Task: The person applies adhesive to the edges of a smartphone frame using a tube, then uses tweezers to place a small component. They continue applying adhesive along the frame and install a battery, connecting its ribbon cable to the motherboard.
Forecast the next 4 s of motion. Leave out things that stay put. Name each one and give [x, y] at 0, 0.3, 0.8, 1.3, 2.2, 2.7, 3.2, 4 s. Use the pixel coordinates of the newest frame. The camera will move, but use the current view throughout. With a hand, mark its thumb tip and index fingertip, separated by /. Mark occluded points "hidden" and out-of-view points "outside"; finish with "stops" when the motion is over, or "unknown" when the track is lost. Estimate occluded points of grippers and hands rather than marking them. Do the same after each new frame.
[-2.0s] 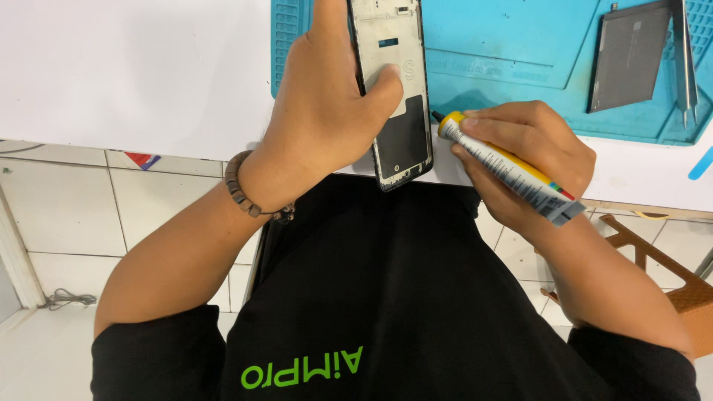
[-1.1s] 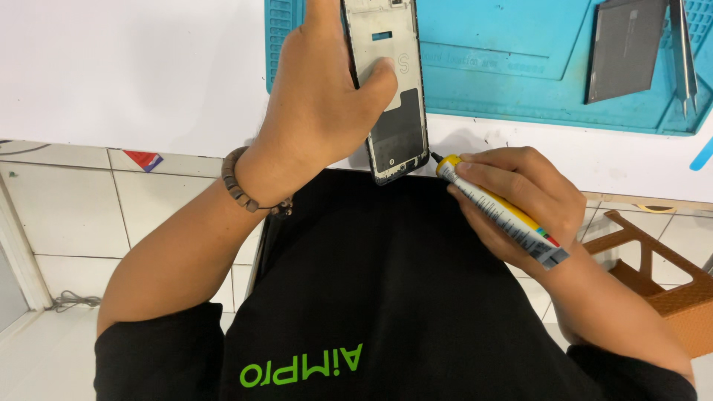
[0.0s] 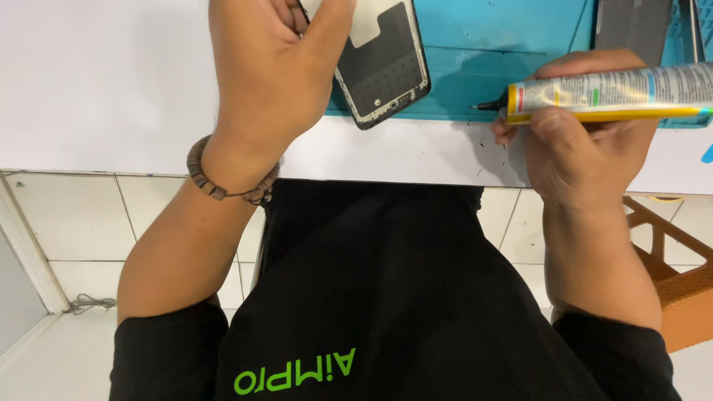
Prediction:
smartphone frame: [362, 22] [368, 34] [379, 40] [380, 38] [374, 30] [378, 32] [376, 29] [366, 13]
yellow adhesive tube: [610, 95] [566, 86] [557, 90] [561, 89] [565, 83] [565, 86] [570, 87] [701, 93]
left hand: outside/[285, 33] outside/[283, 45] [351, 0]/[295, 54] [353, 1]/[297, 50] outside/[295, 39] outside/[301, 41] outside/[294, 41] outside
right hand: [540, 113]/[554, 79] [473, 109]/[504, 57] [464, 116]/[493, 82] [470, 110]/[494, 82] [475, 100]/[498, 75] [475, 103]/[497, 78] [481, 96]/[506, 74] outside/[709, 71]

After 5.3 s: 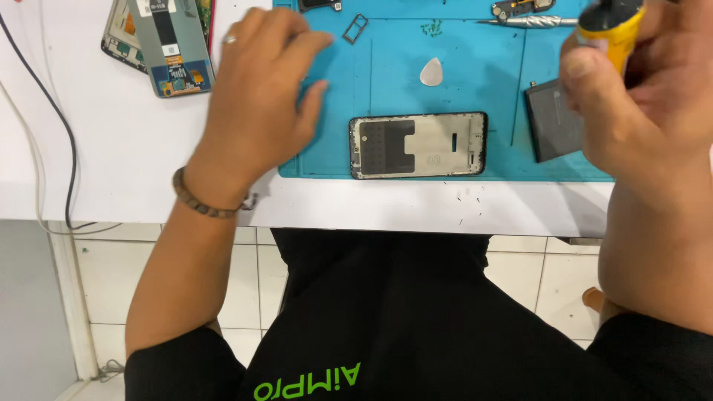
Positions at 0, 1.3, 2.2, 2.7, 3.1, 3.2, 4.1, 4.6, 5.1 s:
yellow adhesive tube: [613, 28] [488, 88] [485, 88] [466, 96] [472, 90] [465, 94] hidden hidden hidden
small white tube cap: hidden [446, 66] [442, 71] [426, 84] [441, 85] [443, 84] hidden hidden hidden
replacement screen with ribbon cable: [173, 28] [173, 28] [173, 28] [173, 28] [173, 28] [173, 28] [173, 28] [169, 15] [194, 17]
left hand: [324, 91]/[327, 46] [439, 65]/[443, 75] [442, 68]/[439, 78] [429, 65]/[390, 104] [455, 98]/[451, 43] [452, 92]/[419, 88] outside [205, 36]/outside [217, 47]/outside
right hand: [579, 53]/[611, 33] [452, 109]/[456, 73] [449, 106]/[460, 64] [442, 113]/[456, 67] [446, 104]/[453, 66] [441, 110]/[453, 68] outside outside [643, 16]/[649, 4]

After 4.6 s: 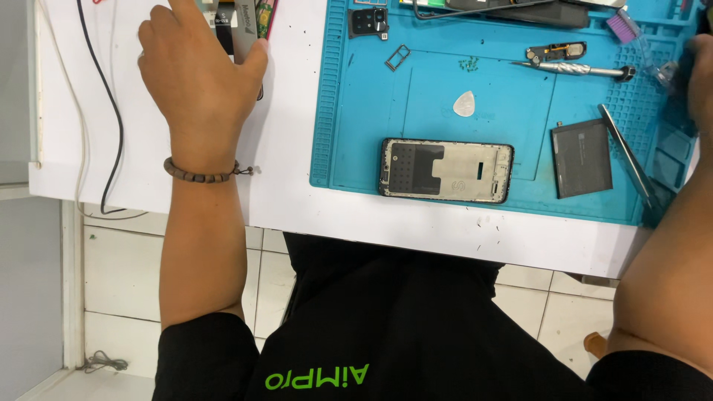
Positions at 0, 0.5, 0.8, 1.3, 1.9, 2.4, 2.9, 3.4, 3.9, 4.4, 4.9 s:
smartphone frame: [446, 170] [446, 170] [446, 170] [446, 170] [446, 170] [446, 170] [446, 170] [423, 138] [390, 98] [360, 97] [389, 105]
replacement screen with ribbon cable: [232, 28] [272, 34] [442, 80] [544, 69] [534, 77] [538, 85] [564, 87] [587, 84] [558, 88] [477, 88] [435, 89]
left hand: [259, 49]/[192, 10] [287, 61]/outside [455, 156]/[404, 17] [463, 191]/[427, 61] [516, 237]/[525, 170] [500, 237]/[507, 173] [406, 206]/[404, 132] [404, 176]/[392, 64] [384, 137]/[343, 24] [349, 134]/[329, 44] [391, 144]/[346, 43]
right hand: [687, 46]/[675, 54] [671, 71]/[676, 62] [459, 198]/[480, 69] [577, 139]/[523, 43] [567, 150]/[520, 52] [562, 158]/[528, 65] [580, 148]/[565, 58] [638, 115]/[578, 41] [568, 140]/[563, 44] [488, 162]/[494, 76] [447, 168]/[452, 93]

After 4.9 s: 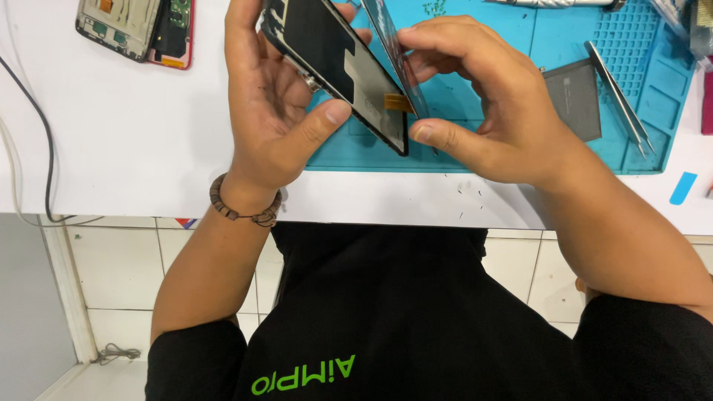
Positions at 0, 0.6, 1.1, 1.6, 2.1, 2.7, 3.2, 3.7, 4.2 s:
smartphone frame: [340, 65] [349, 74] [345, 78] [349, 80] [353, 79] [345, 75] [344, 72] [373, 59] [378, 57]
replacement screen with ribbon cable: [388, 39] [377, 67] [376, 72] [369, 73] [367, 73] [359, 70] [358, 68] [374, 55] [378, 65]
left hand: [344, 113]/outside [352, 112]/[289, 4] [352, 112]/[284, 2] [362, 111]/[294, 3] [366, 109]/[296, 5] [368, 119]/[296, 6] [368, 134]/[305, 9] [299, 84]/[274, 31] [282, 73]/[263, 49]
right hand: [412, 135]/[408, 42] [393, 142]/[392, 49] [395, 143]/[394, 49] [390, 147]/[389, 50] [385, 153]/[386, 56] [379, 159]/[375, 67] [374, 149]/[379, 71] [401, 129]/[446, 23] [449, 80]/[455, 74]

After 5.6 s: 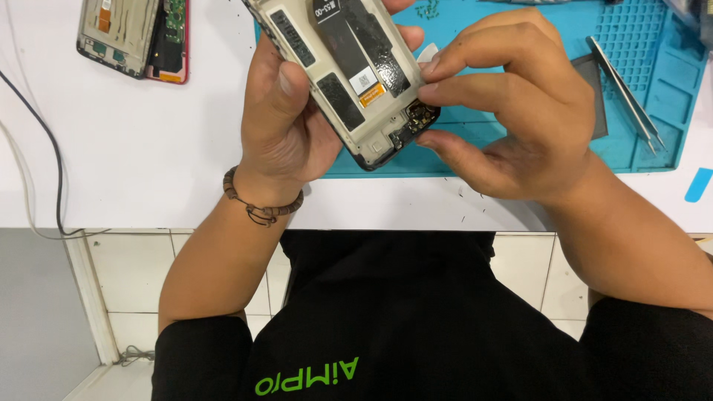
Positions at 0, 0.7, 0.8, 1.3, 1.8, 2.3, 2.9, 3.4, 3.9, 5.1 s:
smartphone frame: [340, 58] [348, 73] [348, 71] [364, 73] [370, 75] [360, 70] [349, 62] [351, 65] [349, 66] [342, 64]
left hand: [292, 77]/[347, 5] [291, 72]/[344, 30] [291, 70]/[337, 27] [309, 62]/[329, 39] [308, 64]/[337, 45] [304, 58]/[339, 42] [292, 54]/[343, 42] [296, 60]/[361, 42] [301, 69]/[349, 36] [298, 93]/[350, 32]
right hand: [423, 138]/[428, 98] [425, 137]/[429, 107] [425, 134]/[428, 106] [428, 115]/[433, 91] [428, 119]/[439, 88] [427, 120]/[426, 94] [426, 114]/[431, 85] [426, 120]/[429, 89] [430, 114]/[424, 98] [432, 127]/[423, 110]

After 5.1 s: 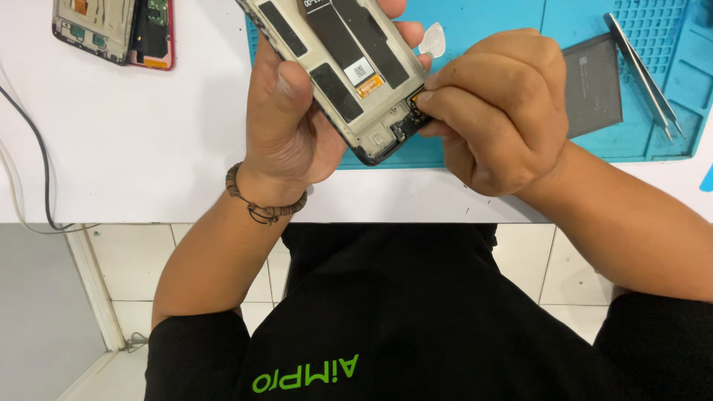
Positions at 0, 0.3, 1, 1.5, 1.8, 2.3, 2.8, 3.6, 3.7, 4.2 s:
smartphone frame: [341, 47] [338, 49] [401, 77] [404, 78] [401, 82] [399, 82] [400, 79] [408, 78] [407, 78] [363, 65]
left hand: [292, 80]/[350, 11] [313, 97]/[338, 9] [438, 174]/outside [414, 189]/outside [416, 189]/outside [412, 189]/outside [413, 182]/outside [420, 187]/outside [420, 185]/outside [337, 125]/outside
right hand: [439, 117]/[429, 98] [460, 140]/[455, 88] [418, 109]/[474, 49] [422, 119]/[439, 79] [418, 121]/[429, 78] [417, 119]/[423, 79] [431, 104]/[420, 78] [448, 102]/[429, 74] [446, 99]/[429, 72] [452, 144]/[415, 58]

